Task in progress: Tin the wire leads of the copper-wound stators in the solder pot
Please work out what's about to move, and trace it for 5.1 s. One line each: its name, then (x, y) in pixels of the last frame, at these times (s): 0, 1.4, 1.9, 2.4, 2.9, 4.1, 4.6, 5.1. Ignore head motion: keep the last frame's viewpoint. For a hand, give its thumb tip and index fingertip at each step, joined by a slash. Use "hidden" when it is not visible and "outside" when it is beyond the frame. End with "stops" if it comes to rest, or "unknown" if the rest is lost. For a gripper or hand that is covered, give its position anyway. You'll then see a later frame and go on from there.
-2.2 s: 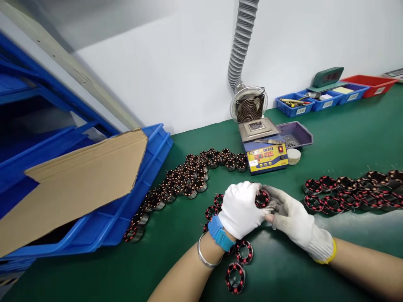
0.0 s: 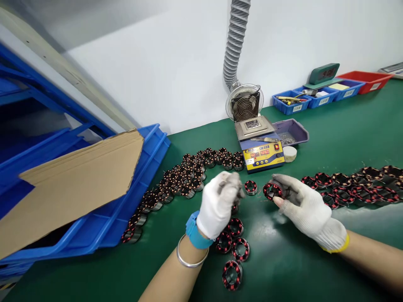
red and black wound stator: (273, 191) (275, 160) (250, 103) (248, 104) hidden (244, 104) (257, 99) (257, 107)
left hand: (242, 177)/(242, 191) (245, 176)/(243, 190) (258, 212)/(249, 194) (257, 208)/(247, 192) (247, 177)/(233, 159) (262, 205)/(257, 186) stops
right hand: (271, 196)/(270, 177) (275, 165)/(273, 147) (256, 118)/(254, 107) (255, 119)/(252, 109) unknown

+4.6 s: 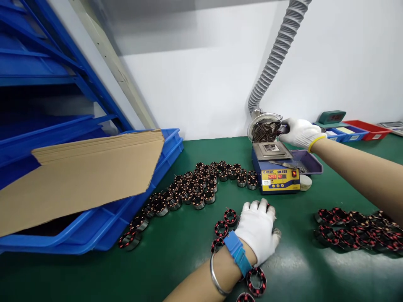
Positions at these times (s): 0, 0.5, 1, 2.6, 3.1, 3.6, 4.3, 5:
red and black wound stator: (283, 128) (281, 135) (280, 141) (298, 141) outside outside hidden hidden
red and black wound stator: hidden hidden hidden (268, 210) (263, 218) (280, 217) (294, 244) (291, 224)
left hand: (281, 232)/(274, 209) (282, 231)/(273, 209) (282, 231)/(273, 210) (278, 226)/(269, 213) (267, 222)/(265, 218) (296, 228)/(281, 215) (309, 265)/(306, 225) (286, 231)/(287, 237)

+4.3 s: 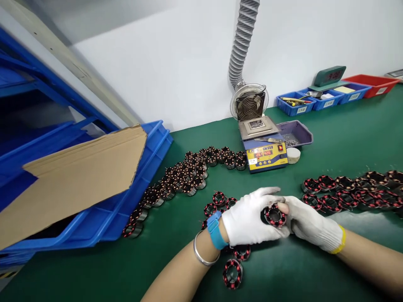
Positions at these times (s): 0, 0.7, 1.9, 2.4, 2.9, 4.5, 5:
red and black wound stator: (275, 216) (275, 197) (281, 202) (284, 199) (286, 188) (239, 157) (253, 173)
left hand: (285, 233)/(285, 197) (267, 205)/(269, 210) (281, 233)/(257, 233) (285, 208)/(272, 224) (263, 181)/(261, 197) (249, 169)/(241, 161) (255, 180)/(252, 166)
right hand: (281, 201)/(272, 214) (275, 201)/(273, 181) (283, 205)/(276, 184) (286, 203)/(280, 182) (287, 193)/(284, 173) unknown

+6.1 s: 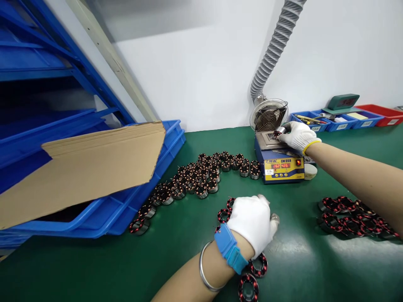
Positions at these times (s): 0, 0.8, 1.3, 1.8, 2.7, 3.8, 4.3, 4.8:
red and black wound stator: (280, 133) (302, 136) (342, 174) outside stops
red and black wound stator: hidden hidden (265, 217) (281, 213) (295, 220) (309, 216) (312, 213) (290, 145)
left hand: (276, 217)/(261, 203) (276, 222)/(264, 213) (267, 219)/(265, 216) (289, 219)/(283, 210) (297, 230)/(296, 204) (298, 205)/(286, 223) (306, 208)/(290, 227) (283, 185)/(271, 186)
right hand: (276, 136)/(283, 130) (310, 142)/(304, 139) unknown

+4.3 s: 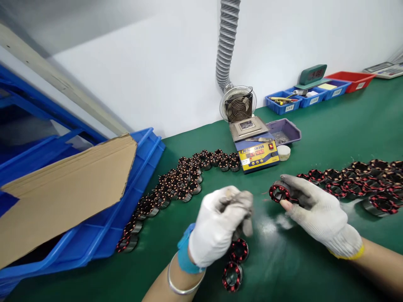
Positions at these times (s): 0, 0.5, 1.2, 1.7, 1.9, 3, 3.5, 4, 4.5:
red and black wound stator: (280, 193) (253, 132) (245, 157) (243, 159) (247, 135) (244, 107) (227, 166) (245, 138) (246, 117)
left hand: (254, 194)/(245, 215) (241, 175)/(234, 178) (205, 169)/(216, 174) (197, 176)/(204, 178) (212, 171)/(217, 176) (272, 220)/(259, 195) (236, 176)/(219, 163) (245, 199)/(235, 186) (245, 233)/(247, 193)
right hand: (280, 199)/(278, 180) (253, 136)/(253, 117) (244, 163)/(245, 139) (244, 165)/(243, 141) (245, 142)/(244, 121) (244, 118)/(243, 107) (220, 171)/(223, 158) (241, 142)/(243, 136) (243, 121)/(247, 117)

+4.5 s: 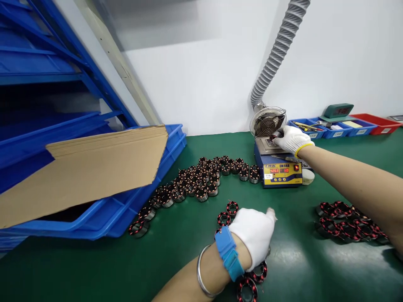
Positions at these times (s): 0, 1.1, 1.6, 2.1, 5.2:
red and black wound stator: (277, 136) (284, 131) (376, 253) hidden hidden
red and black wound stator: hidden (264, 224) (263, 223) (271, 225) (277, 135)
left hand: (266, 249)/(270, 208) (266, 242)/(265, 218) (267, 236)/(264, 217) (276, 243)/(273, 215) (253, 202)/(238, 203)
right hand: (274, 139)/(277, 136) (278, 136)/(282, 137) (375, 243)/(359, 240) unknown

